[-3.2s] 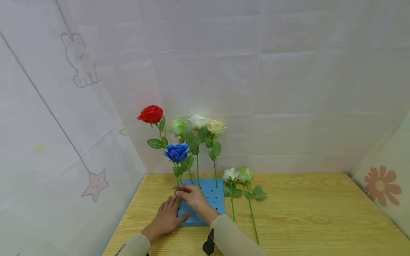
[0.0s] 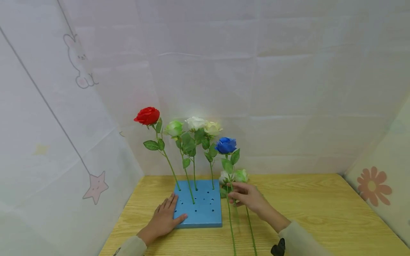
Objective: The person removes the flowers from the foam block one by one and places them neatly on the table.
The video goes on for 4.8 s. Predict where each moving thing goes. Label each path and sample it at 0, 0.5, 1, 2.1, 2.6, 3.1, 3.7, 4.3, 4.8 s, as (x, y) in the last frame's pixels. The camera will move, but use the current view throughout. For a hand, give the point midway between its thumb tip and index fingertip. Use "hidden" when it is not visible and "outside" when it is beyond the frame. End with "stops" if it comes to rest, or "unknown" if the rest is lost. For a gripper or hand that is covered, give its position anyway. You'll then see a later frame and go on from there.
blue rose: (228, 162) (241, 167) (249, 171) (258, 188) (260, 194) (259, 193) (256, 194) (257, 191) (257, 191)
right hand: (225, 189) (239, 192) (247, 195) (257, 209) (259, 210) (258, 209) (255, 206) (241, 192) (223, 183)

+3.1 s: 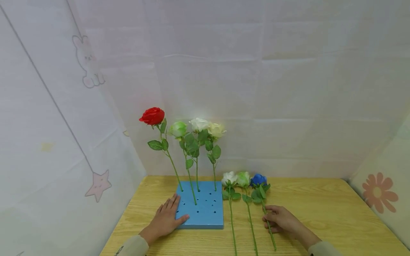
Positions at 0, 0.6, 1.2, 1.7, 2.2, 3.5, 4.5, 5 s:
blue rose: (261, 195) (257, 195) (258, 187) stops
light green rose: (184, 152) (184, 152) (184, 152) (184, 152) (184, 152) (184, 152) (191, 147) (195, 142)
right hand: (260, 212) (257, 209) (244, 194) (225, 185) (203, 183) (183, 179) (183, 176) (187, 173)

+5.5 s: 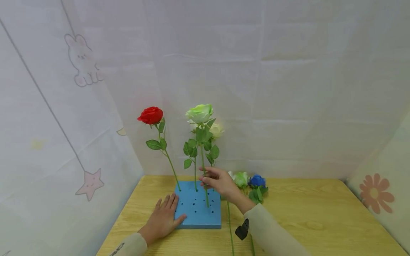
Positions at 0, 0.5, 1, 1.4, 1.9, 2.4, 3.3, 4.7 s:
light green rose: (202, 142) (218, 145) (238, 147) (248, 154) (261, 164) (268, 173) (279, 183) (278, 200)
right hand: (196, 174) (214, 178) (232, 180) (243, 187) (255, 194) (265, 203) (274, 214) (279, 226)

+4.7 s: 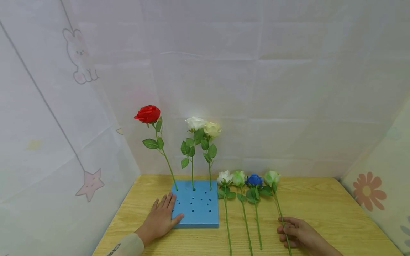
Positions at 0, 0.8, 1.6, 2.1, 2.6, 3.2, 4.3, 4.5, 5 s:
right hand: (275, 224) (278, 222) (256, 190) (240, 178) (226, 173) (216, 171) (208, 172) (206, 172) (204, 174)

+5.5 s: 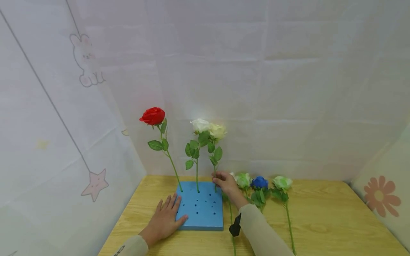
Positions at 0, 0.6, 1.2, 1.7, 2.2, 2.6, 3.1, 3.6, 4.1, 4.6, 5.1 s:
pale yellow rose: (215, 150) (218, 148) (227, 142) (238, 147) (254, 152) (266, 158) (281, 164) (292, 171) (295, 178) (301, 185) (307, 190)
right hand: (208, 176) (209, 172) (215, 169) (228, 175) (244, 181) (256, 188) (271, 194) (285, 200) (292, 208) (299, 215) (305, 219)

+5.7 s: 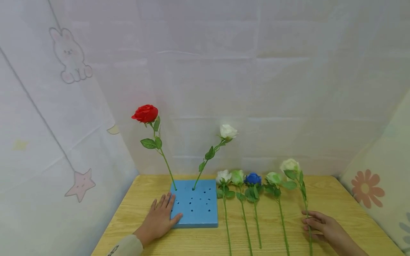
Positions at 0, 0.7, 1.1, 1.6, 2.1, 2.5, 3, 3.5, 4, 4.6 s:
right hand: (300, 217) (299, 220) (297, 218) (299, 218) (302, 211) (290, 200) (264, 186) (241, 177) (222, 173) (210, 169)

